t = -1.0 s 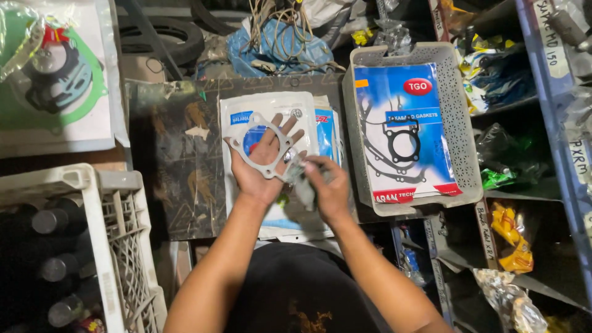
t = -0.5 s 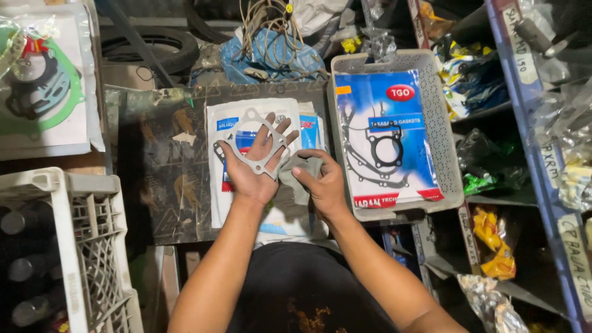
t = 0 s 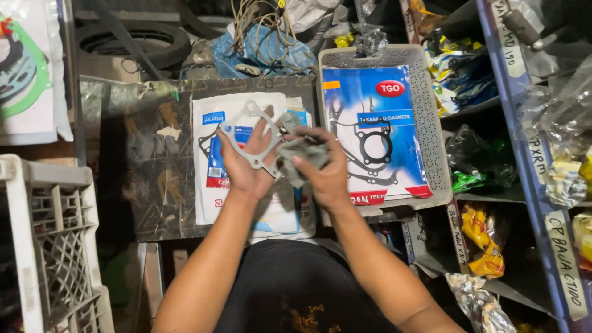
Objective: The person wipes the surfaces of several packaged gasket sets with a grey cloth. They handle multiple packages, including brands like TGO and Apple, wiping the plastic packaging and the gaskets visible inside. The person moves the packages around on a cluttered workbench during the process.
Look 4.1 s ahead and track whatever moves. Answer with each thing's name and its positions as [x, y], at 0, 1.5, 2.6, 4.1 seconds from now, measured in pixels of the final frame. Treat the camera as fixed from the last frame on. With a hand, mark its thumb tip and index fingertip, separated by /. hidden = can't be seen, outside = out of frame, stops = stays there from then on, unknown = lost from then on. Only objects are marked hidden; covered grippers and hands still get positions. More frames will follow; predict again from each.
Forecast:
grey metal cylinder gasket: [252, 138] [256, 132] hidden [377, 137]
grey cloth: [302, 154] [269, 154] [347, 166] [312, 165]
left hand: [211, 133]/[266, 112] [221, 137]/[270, 116] [321, 140]/[337, 148] [321, 168]/[315, 154]
right hand: [287, 157]/[301, 129] [269, 149]/[272, 137] [338, 155]/[338, 152] [364, 166]/[372, 155]

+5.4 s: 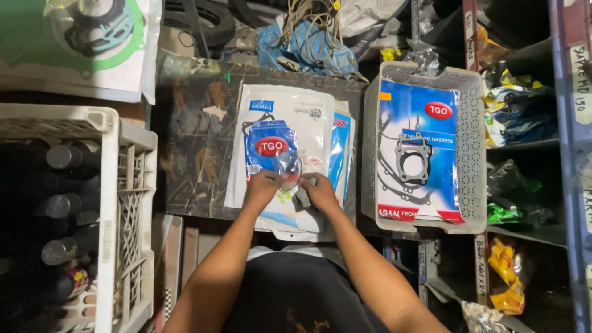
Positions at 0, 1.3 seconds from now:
grey cloth: [304, 192] [319, 165]
right hand: [300, 182]/[303, 177] [322, 171]/[326, 152]

